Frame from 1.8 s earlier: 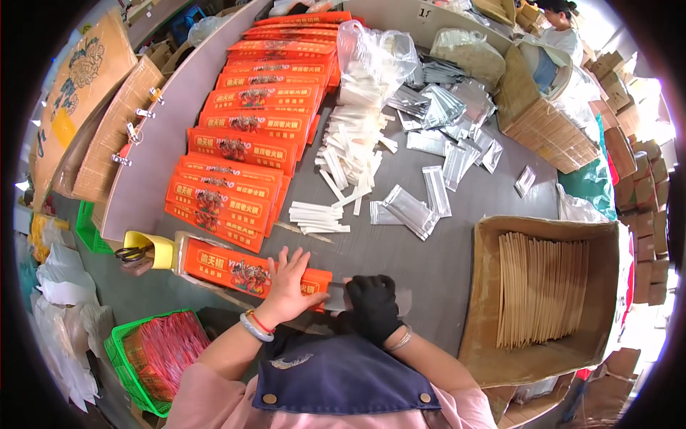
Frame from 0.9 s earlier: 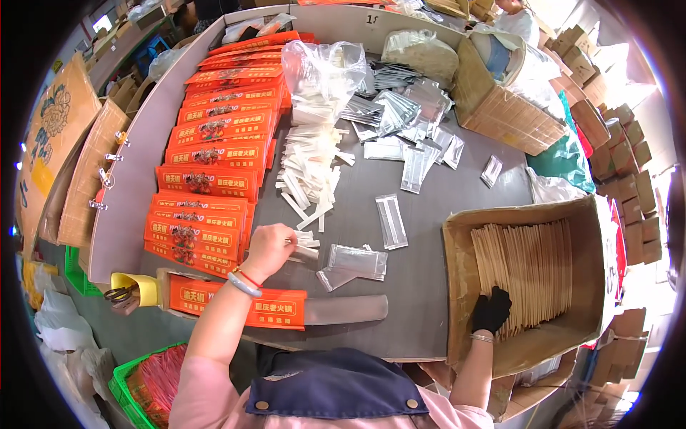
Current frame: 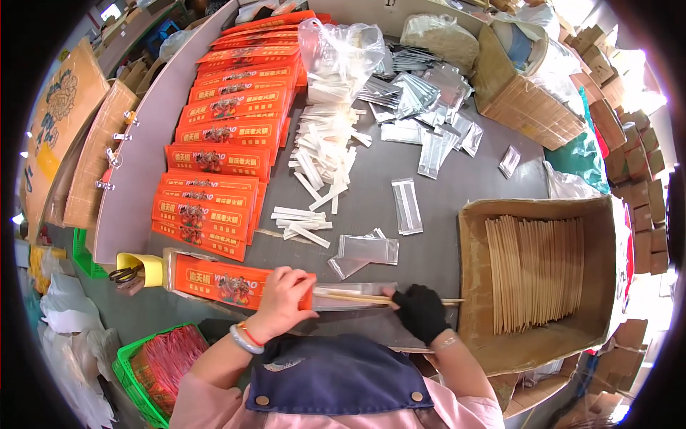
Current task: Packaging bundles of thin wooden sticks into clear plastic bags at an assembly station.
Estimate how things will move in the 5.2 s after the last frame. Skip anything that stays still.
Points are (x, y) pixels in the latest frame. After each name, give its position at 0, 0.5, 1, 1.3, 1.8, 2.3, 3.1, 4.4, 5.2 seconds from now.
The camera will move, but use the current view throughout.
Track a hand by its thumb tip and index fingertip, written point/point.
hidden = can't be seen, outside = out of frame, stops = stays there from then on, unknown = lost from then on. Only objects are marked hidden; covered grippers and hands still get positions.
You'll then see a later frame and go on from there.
flat metal guide blade: (352, 297) (352, 297) (379, 287) (370, 300) (379, 294) (358, 302) (351, 300) (357, 292) (335, 300)
red printed sleeve: (242, 285) (250, 285) (203, 196) (203, 196) (203, 196) (203, 196) (203, 196) (203, 196) hidden
red printed sleeve: hidden hidden (240, 285) (243, 284) (244, 286) (245, 285) (245, 286) (255, 289) (199, 206)
left hand: (317, 314)/(317, 281) (334, 297)/(337, 270) (305, 285)/(285, 250) (315, 295)/(288, 256) (319, 300)/(294, 278) (321, 301)/(298, 262) (358, 253)/(358, 241) (326, 299)/(338, 288) (314, 296)/(294, 256)
right hand: (389, 306)/(384, 294) (340, 302)/(348, 278) (385, 308)/(402, 277) (371, 319)/(384, 287) (381, 316)/(395, 284) (350, 321)/(360, 290) (489, 298)/(497, 294) (357, 307)/(365, 275) (344, 318)/(349, 286)

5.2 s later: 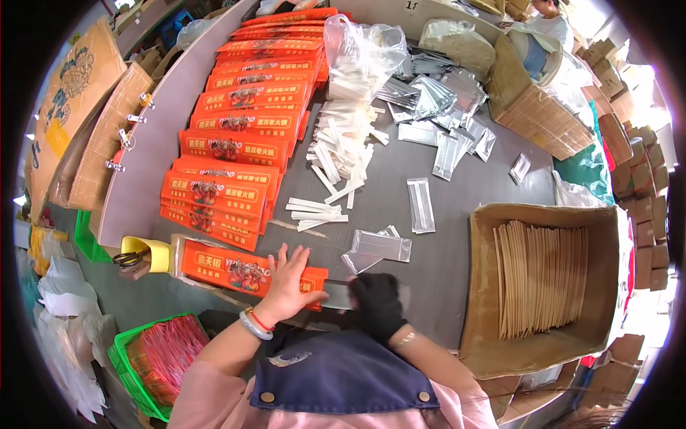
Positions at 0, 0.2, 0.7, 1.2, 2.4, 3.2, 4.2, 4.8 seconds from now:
flat metal guide blade: (343, 296) (359, 294) (359, 294) (359, 294) (396, 273) (357, 293) stops
red printed sleeve: (252, 275) (249, 277) (249, 277) (249, 277) (232, 215) (210, 195) stops
pair of wooden chopsticks: hidden hidden hidden hidden hidden hidden (505, 262) (383, 297)
clear silvery packet: hidden hidden hidden hidden (373, 252) (373, 252) (395, 259) (366, 290)
white toothpick packet: hidden (317, 223) (332, 223) hidden hidden hidden hidden hidden
left hand: (323, 291)/(305, 250) (312, 239)/(308, 223) (328, 226)/(329, 220) (369, 259)/(368, 247) (287, 246)/(296, 235) (328, 240)/(325, 229) (366, 260)/(367, 253) (332, 313)/(338, 277)
right hand: (352, 314)/(359, 282) (435, 276)/(458, 262) (484, 292)/(498, 285) (499, 297)/(500, 297) (398, 301)/(416, 274) (421, 290)/(440, 274) (493, 300)/(495, 297) (384, 305)/(381, 291)

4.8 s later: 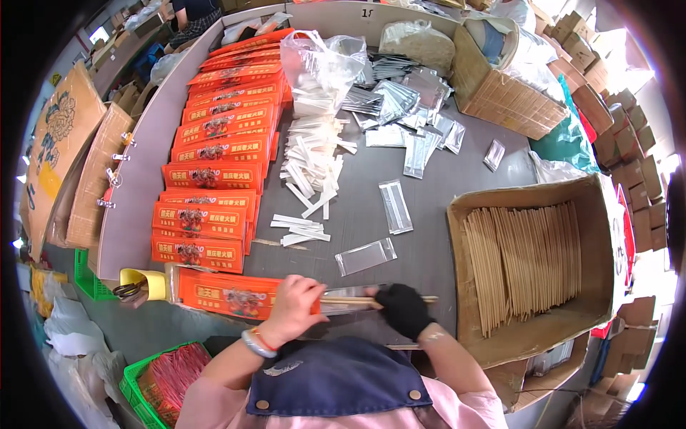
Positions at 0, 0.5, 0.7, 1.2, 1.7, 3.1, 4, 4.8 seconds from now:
flat metal guide blade: (348, 300) (360, 286) (370, 285) (370, 301) (361, 294) (361, 294) (390, 270) (333, 297)
red printed sleeve: (247, 296) (257, 293) (242, 270) (197, 213) (197, 213) (197, 213) hidden hidden
red printed sleeve: hidden hidden hidden (243, 293) (247, 296) (262, 295) (212, 211) (205, 198)
clear silvery packet: (366, 256) (366, 256) (366, 256) (366, 256) (366, 256) (359, 285) hidden hidden
left hand: (324, 320)/(326, 285) (333, 303)/(345, 282) (314, 291)/(319, 285) (317, 300)/(287, 263) (310, 237)/(308, 233) (329, 315)/(330, 283) (267, 242)/(271, 232) (309, 297)/(291, 263)
right hand: (375, 308)/(370, 294) (349, 307)/(360, 270) (372, 304)/(384, 272) (375, 318)/(384, 286) (463, 284)/(476, 274) (388, 296)/(390, 283) (386, 297)/(404, 271) (336, 291)/(337, 254)

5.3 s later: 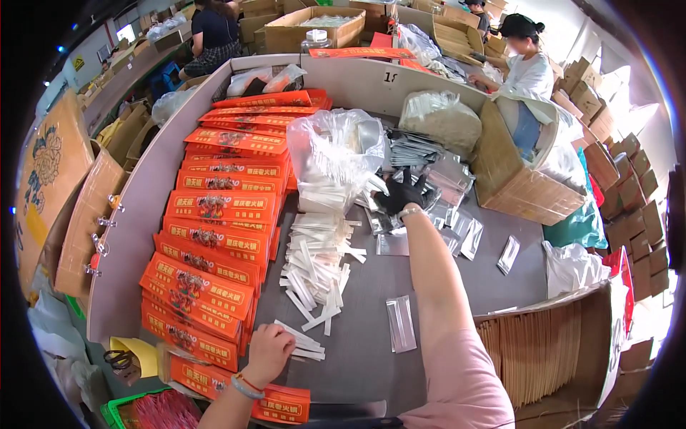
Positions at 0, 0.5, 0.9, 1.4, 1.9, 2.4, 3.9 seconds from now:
flat metal guide blade: (346, 411) (346, 411) (346, 411) (346, 411) (346, 411) (346, 411) (375, 402)
bunch of silvery packets: (399, 206) (387, 307) (384, 337) stops
left hand: (289, 346)/(288, 343) (287, 340)/(286, 339) (285, 347)/(291, 341) (406, 380)/(413, 371) (384, 374)/(393, 362) (385, 375)/(388, 368) (276, 379)/(270, 359)
right hand: (371, 195)/(383, 178) (366, 315)/(363, 284) (431, 369)/(445, 352) (467, 394)/(474, 391) (476, 390)/(480, 387) (439, 386)/(438, 378) (381, 415)/(401, 392)

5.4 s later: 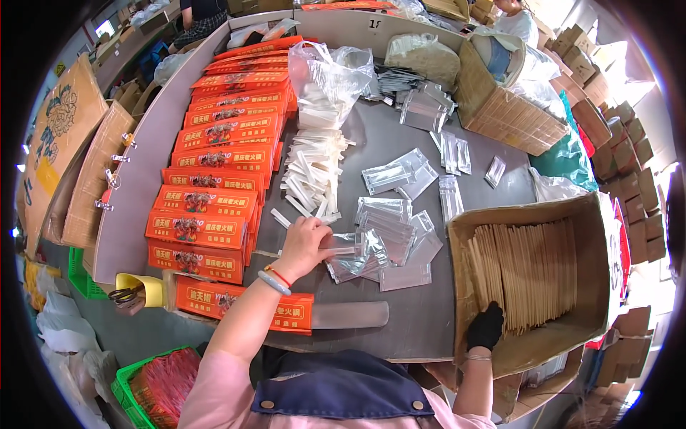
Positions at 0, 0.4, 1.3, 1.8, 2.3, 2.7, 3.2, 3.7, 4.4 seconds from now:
flat metal guide blade: (347, 315) (347, 315) (358, 315) (373, 318) (348, 317) (348, 317) (348, 317) (348, 317) (384, 294)
red printed sleeve: (242, 306) (242, 306) (248, 306) (199, 212) stops
red printed sleeve: hidden hidden hidden (243, 306) (244, 305) (244, 305) (244, 305) (257, 309) (207, 230)
pair of wooden chopsticks: (478, 275) (394, 293) hidden hidden hidden hidden hidden hidden hidden
pair of wooden chopsticks: hidden hidden hidden hidden hidden (479, 271) (495, 275) (358, 316) hidden
clear silvery packet: (341, 247) (355, 315) hidden hidden hidden hidden hidden hidden hidden
clear silvery packet: hidden (340, 245) (340, 245) (340, 245) (340, 245) (340, 245) (355, 257) (344, 312) hidden
left hand: (329, 249)/(329, 234) (342, 319)/(342, 303) (318, 323)/(329, 311) (315, 316)/(287, 279) (300, 278)/(292, 257) (296, 258)/(296, 257) (337, 275)/(332, 264) (327, 336)/(328, 300) (268, 269)/(270, 255)
right hand: (480, 312)/(486, 311) (441, 307)/(438, 298) (360, 332)/(369, 300) (380, 336)/(390, 303) (391, 310)/(407, 282) (483, 305)/(488, 304) (485, 299)/(482, 297) (369, 325)/(367, 311) (386, 321)/(402, 295)

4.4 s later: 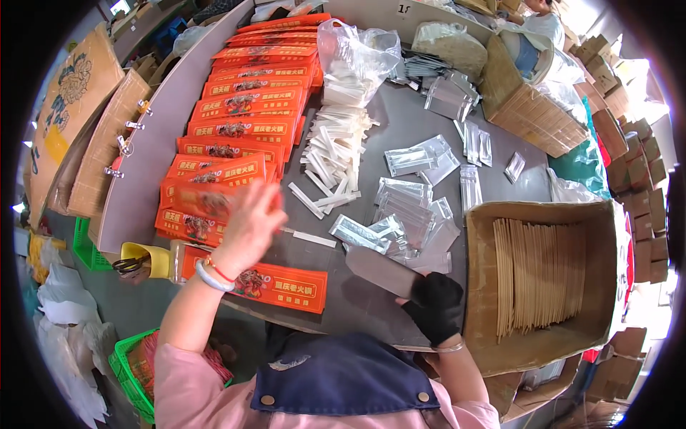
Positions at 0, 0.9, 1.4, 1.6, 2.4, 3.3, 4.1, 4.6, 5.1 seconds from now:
flat metal guide blade: (397, 278) (359, 297) (359, 297) (359, 297) (359, 297) (383, 297) (358, 297) stops
red printed sleeve: (255, 282) (255, 282) (255, 282) (255, 282) (268, 284) (215, 170) stops
pair of wooden chopsticks: hidden hidden (489, 260) (493, 259) (358, 289) hidden hidden hidden hidden
pair of wooden chopsticks: hidden hidden hidden hidden hidden hidden hidden (506, 258) (379, 302)
clear silvery packet: (359, 235) (359, 235) (360, 244) (371, 294) hidden hidden hidden hidden hidden
clear silvery packet: hidden hidden hidden hidden (371, 241) (371, 241) (371, 241) (378, 237) (363, 293)
left hand: (282, 244)/(285, 230) (307, 239)/(305, 233) (349, 247)/(348, 234) (355, 290)/(354, 276) (341, 310)/(348, 277) (325, 292)/(300, 251) (326, 221)/(323, 222) (363, 247)/(358, 234) (326, 311)/(328, 279)
right hand: (396, 306)/(415, 281) (485, 293)/(496, 290) (492, 301)/(498, 298) (492, 302)/(501, 295) (366, 297)/(370, 284) (389, 317)/(409, 288) (494, 295)/(507, 293) (498, 293)/(499, 292) (414, 312)/(410, 299)

